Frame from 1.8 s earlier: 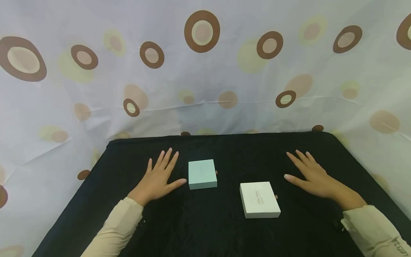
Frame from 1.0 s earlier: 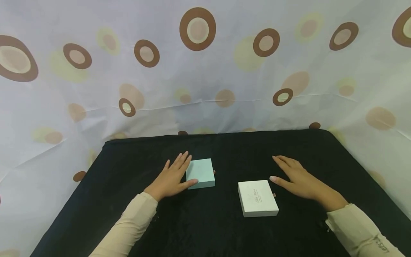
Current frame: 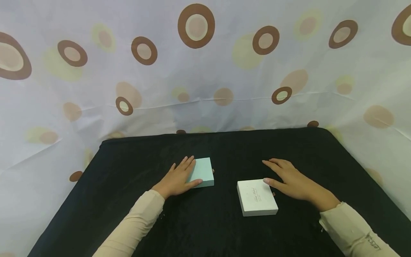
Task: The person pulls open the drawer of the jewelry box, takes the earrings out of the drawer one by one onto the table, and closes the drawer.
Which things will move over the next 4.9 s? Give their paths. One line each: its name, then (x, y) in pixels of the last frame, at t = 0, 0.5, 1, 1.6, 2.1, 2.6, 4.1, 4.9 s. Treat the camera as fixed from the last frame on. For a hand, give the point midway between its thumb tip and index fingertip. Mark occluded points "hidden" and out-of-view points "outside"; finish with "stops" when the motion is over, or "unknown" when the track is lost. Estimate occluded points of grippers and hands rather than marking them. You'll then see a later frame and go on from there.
right hand: (266, 169) (260, 162) (248, 159) (234, 158) (224, 157) (219, 166) stops

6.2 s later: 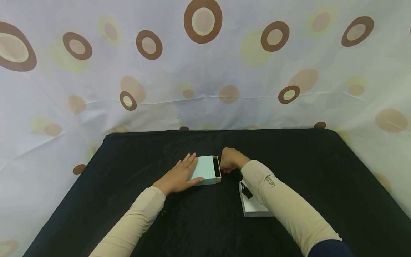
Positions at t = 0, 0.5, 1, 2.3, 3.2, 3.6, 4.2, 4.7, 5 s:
right hand: (228, 167) (230, 167) (234, 167) (241, 166) (241, 167) (241, 167) (242, 167) (238, 163) (229, 158)

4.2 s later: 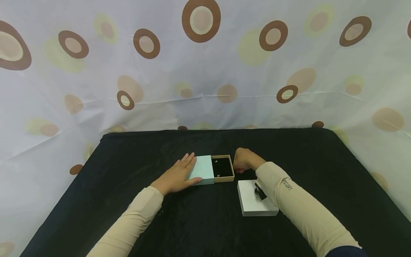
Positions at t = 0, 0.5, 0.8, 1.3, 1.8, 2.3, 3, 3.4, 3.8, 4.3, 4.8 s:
right hand: (240, 167) (237, 163) (228, 158) (221, 162) (222, 161) (222, 162) (223, 161) (223, 160) (224, 159) stops

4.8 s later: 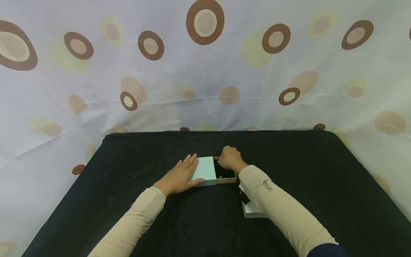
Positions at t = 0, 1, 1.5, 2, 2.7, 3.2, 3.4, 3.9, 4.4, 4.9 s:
small silver earring: (218, 161) (220, 154) (233, 156) (241, 161) (244, 169) stops
right hand: (228, 159) (229, 156) (240, 158) (250, 162) (251, 168) stops

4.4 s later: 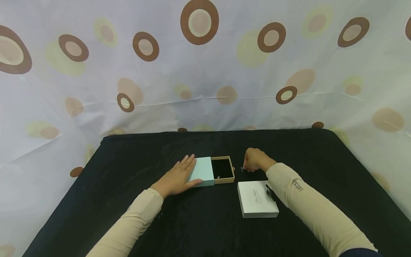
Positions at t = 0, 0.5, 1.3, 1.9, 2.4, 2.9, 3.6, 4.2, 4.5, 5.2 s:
right hand: (249, 167) (248, 167) (248, 167) (243, 164) (232, 168) (223, 171) (225, 174) stops

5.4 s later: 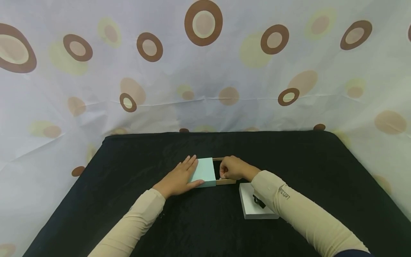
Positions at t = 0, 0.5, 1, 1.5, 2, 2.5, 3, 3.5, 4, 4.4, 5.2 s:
small silver earring: (221, 178) (220, 178) (220, 178) (219, 176) (219, 173) (219, 171) (226, 168) (239, 165) (247, 166) stops
right hand: (228, 176) (228, 175) (228, 176) (227, 175) (227, 172) (225, 169) (233, 167) (245, 164) (253, 165) (255, 168) (253, 169)

